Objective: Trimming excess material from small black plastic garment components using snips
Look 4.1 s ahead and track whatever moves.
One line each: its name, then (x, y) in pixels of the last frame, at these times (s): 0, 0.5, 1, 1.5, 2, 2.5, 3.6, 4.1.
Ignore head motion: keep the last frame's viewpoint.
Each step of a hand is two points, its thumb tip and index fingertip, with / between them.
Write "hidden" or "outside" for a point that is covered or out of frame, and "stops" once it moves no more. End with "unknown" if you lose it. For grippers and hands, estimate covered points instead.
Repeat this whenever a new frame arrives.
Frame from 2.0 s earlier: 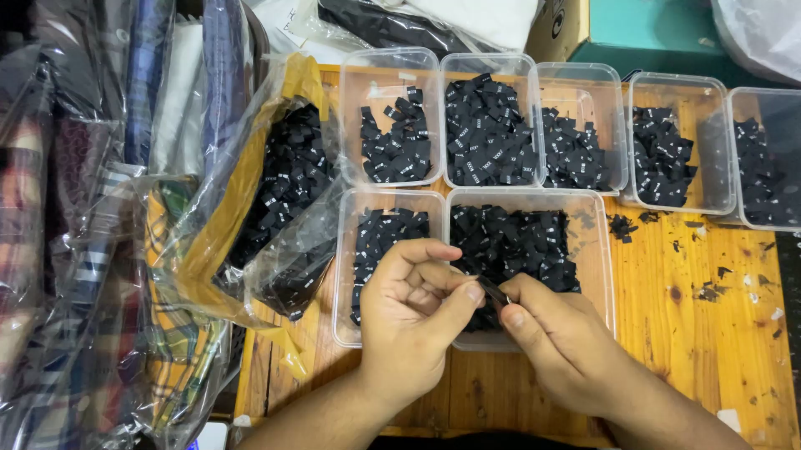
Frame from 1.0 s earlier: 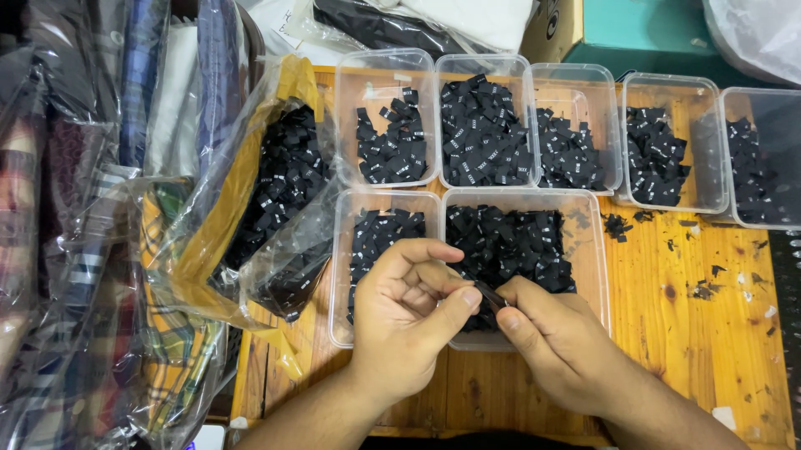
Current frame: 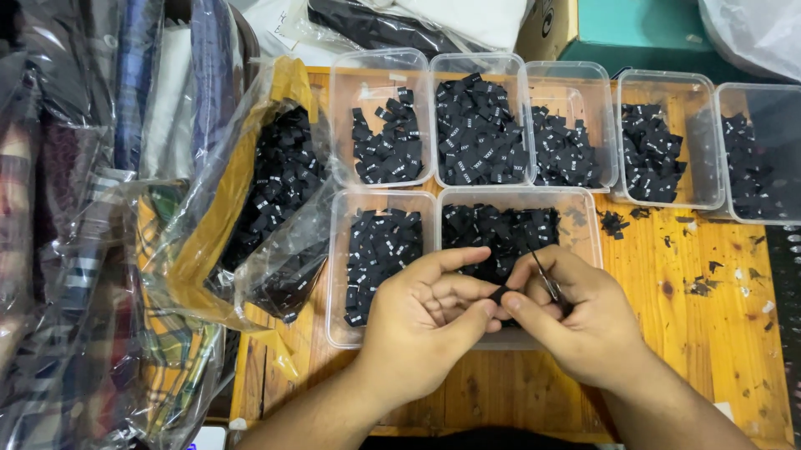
black metal thread snips: (549, 284) (560, 268) outside outside (734, 209) (480, 263) (532, 291) (544, 278)
left hand: (492, 307)/(489, 257) (467, 293)/(491, 259) (479, 299)/(446, 329) (472, 304)/(455, 304) (458, 278)/(442, 283) (430, 272)/(416, 273) (481, 277)/(483, 268) (487, 293)/(487, 276)
right hand: (511, 296)/(514, 291) (519, 286)/(524, 288) (762, 184)/(773, 190) (756, 211)/(758, 213) (701, 208)/(686, 202) (470, 288)/(471, 276) (485, 296)/(481, 300) (558, 277)/(521, 289)

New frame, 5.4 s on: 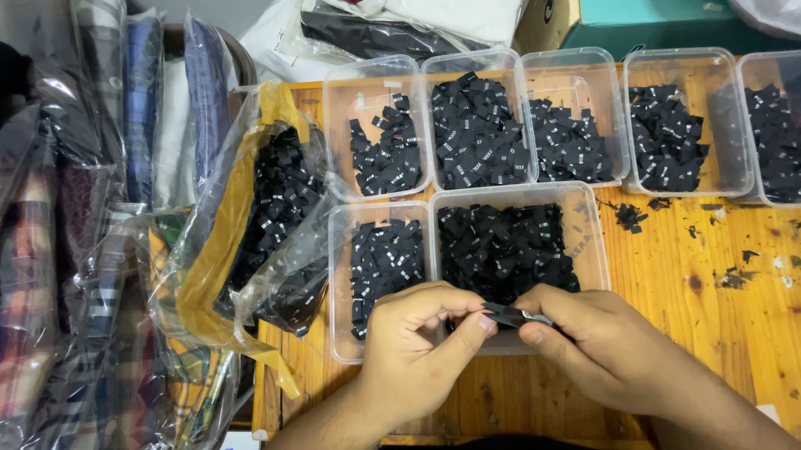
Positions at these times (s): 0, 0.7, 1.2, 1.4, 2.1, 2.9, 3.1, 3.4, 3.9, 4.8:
black metal thread snips: (527, 318) (525, 320) (527, 320) (530, 319) (546, 276) (559, 300) (566, 295) (757, 197) (777, 175) (689, 179)
small black size label: (487, 310) (486, 311) (490, 312) (493, 312) (494, 296) (512, 290) (518, 284) hidden hidden hidden
left hand: (491, 313)/(490, 316) (488, 314)/(489, 323) (489, 316)/(490, 326) (492, 316)/(492, 326) (474, 308)/(494, 315) (472, 324)/(518, 302) (486, 323)/(515, 300) (462, 294)/(471, 272) (466, 289)/(465, 270) (450, 289)/(452, 269)
right hand: (527, 333)/(516, 326) (525, 334)/(518, 327) (523, 337)/(522, 333) (527, 332)/(525, 330) (562, 285)/(536, 300) (522, 311)/(526, 311) (530, 307)/(537, 314) (706, 190)/(710, 210) (735, 177)/(730, 182) (660, 166)/(655, 162)

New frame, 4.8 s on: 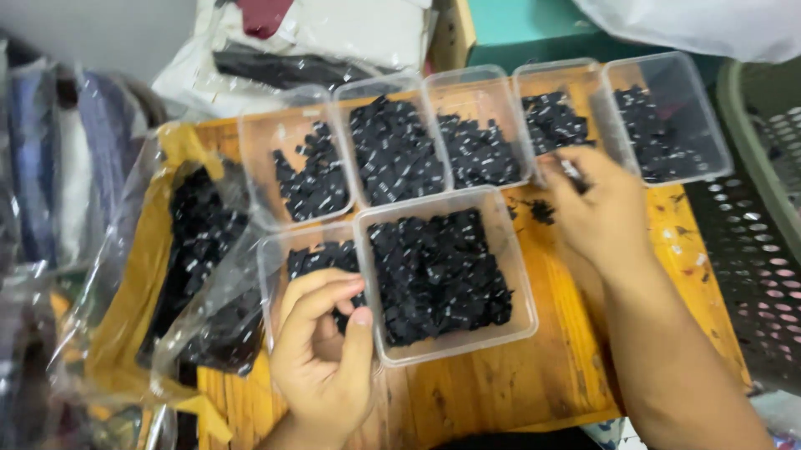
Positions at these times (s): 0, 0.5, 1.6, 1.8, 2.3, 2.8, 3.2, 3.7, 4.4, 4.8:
black metal thread snips: (571, 174) (476, 258) (422, 236) (411, 238) (430, 243) (429, 285) (434, 283) (452, 278) (465, 297) (471, 286)
left hand: (359, 306)/(359, 286) (320, 302)/(317, 292) (319, 308)/(316, 295) (316, 308)/(314, 295) (320, 313)/(317, 297) (318, 312)/(316, 295) (319, 310)/(316, 297) (376, 312)/(370, 288) (385, 323)/(387, 314) (381, 324)/(377, 283)
right hand: (546, 165)/(543, 162) (462, 269)/(453, 262) (419, 244)/(406, 230) (401, 247)/(411, 237) (422, 258)/(427, 246) (445, 292)/(423, 285) (444, 296)/(428, 281) (427, 296)/(424, 284) (427, 326)/(414, 319) (422, 322)/(427, 313)

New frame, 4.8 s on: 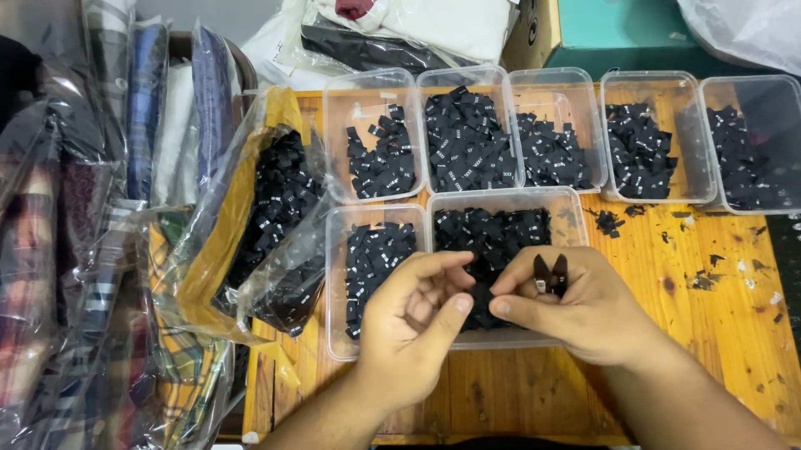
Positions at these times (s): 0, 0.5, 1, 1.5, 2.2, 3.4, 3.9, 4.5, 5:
black metal thread snips: (551, 278) (509, 279) (519, 288) (518, 294) (515, 298) (523, 299) (519, 299) (526, 295) (519, 298)
small black size label: (483, 300) (453, 285) (466, 279) (470, 287) stops
left hand: (465, 297)/(467, 257) (457, 294)/(449, 290) (464, 289)/(468, 278) (468, 291)/(469, 291) stops
right hand: (494, 305)/(500, 297) (520, 282)/(495, 275) (513, 301)/(499, 273) (508, 310)/(498, 284) (501, 310)/(495, 288) (504, 312)/(500, 292) (503, 314)/(497, 287) (513, 306)/(507, 282) (502, 313)/(498, 288)

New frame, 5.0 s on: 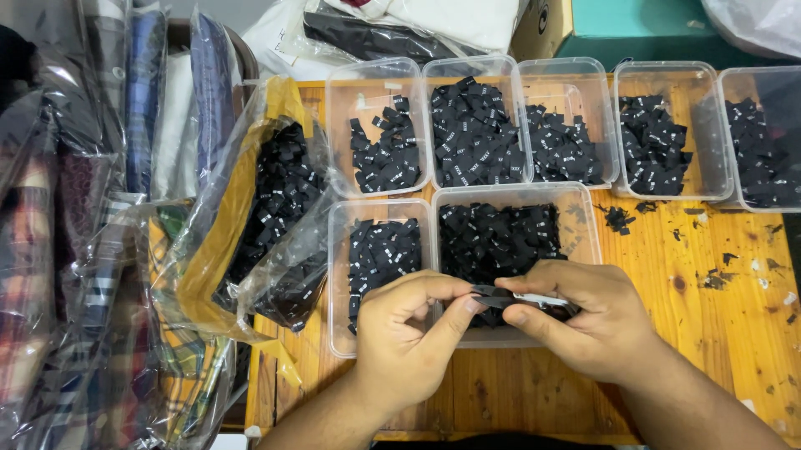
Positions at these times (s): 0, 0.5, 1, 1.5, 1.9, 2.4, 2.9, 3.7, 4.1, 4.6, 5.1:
black metal thread snips: (526, 299) (527, 301) (525, 299) (526, 300) (545, 277) (600, 256) (561, 279) (550, 303) (519, 292) (496, 297) (494, 303)
small black size label: (478, 291) (481, 294) (479, 293) (481, 294) (472, 280) (465, 282) (472, 265) (505, 311) (462, 280) (469, 291) (467, 294)
left hand: (476, 296)/(475, 296) (480, 297)/(475, 296) (478, 298)/(477, 295) (480, 299)/(479, 298) (463, 287)/(471, 270) (447, 289)/(469, 271) (464, 293)/(475, 271) (498, 316)/(507, 308) (466, 293)/(459, 253) (465, 298)/(465, 292) (461, 299)/(464, 296)
right hand: (508, 314)/(504, 288) (506, 313)/(506, 291) (509, 315)/(508, 290) (508, 312)/(508, 293) (537, 288)/(532, 270) (571, 262)/(566, 261) (537, 305)/(526, 275) (511, 319)/(515, 319) (530, 304)/(503, 311) (504, 315)/(479, 309) (497, 319)/(486, 320)

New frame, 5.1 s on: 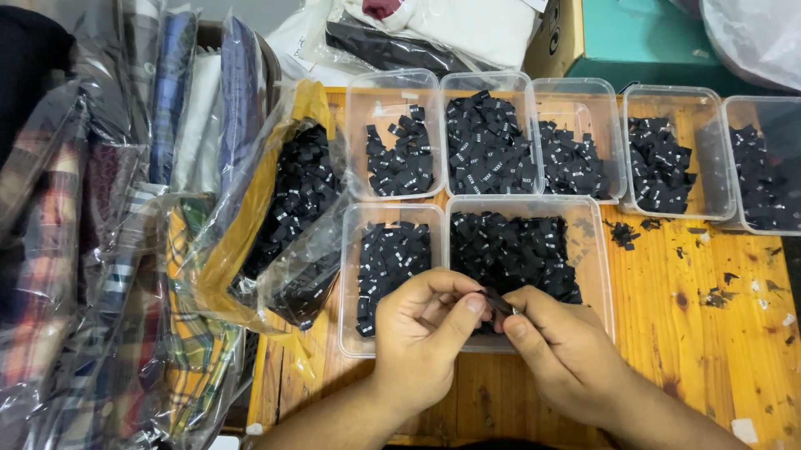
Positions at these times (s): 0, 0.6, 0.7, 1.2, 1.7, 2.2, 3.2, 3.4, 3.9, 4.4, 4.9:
black metal thread snips: (508, 307) (508, 311) (508, 309) (506, 312) (510, 308) (509, 311) (662, 236) (655, 237) (549, 268) (526, 287) (556, 269)
left hand: (479, 300)/(482, 297) (479, 304)/(479, 298) (478, 303)/(479, 297) (478, 304)/(479, 301) (480, 303)/(479, 303) (487, 307)/(485, 307) (419, 274)/(426, 276) (419, 277)/(429, 275) (433, 255)/(423, 255) (460, 263)/(460, 261) (462, 267)/(461, 265)
right hand: (511, 322)/(498, 324) (507, 324)/(496, 324) (507, 324)/(496, 324) (505, 325)/(496, 325) (518, 320)/(505, 329) (510, 325)/(500, 327) (608, 238)/(636, 233) (609, 241)/(631, 237) (542, 295)/(548, 281) (530, 330)/(549, 291) (539, 297)/(543, 288)

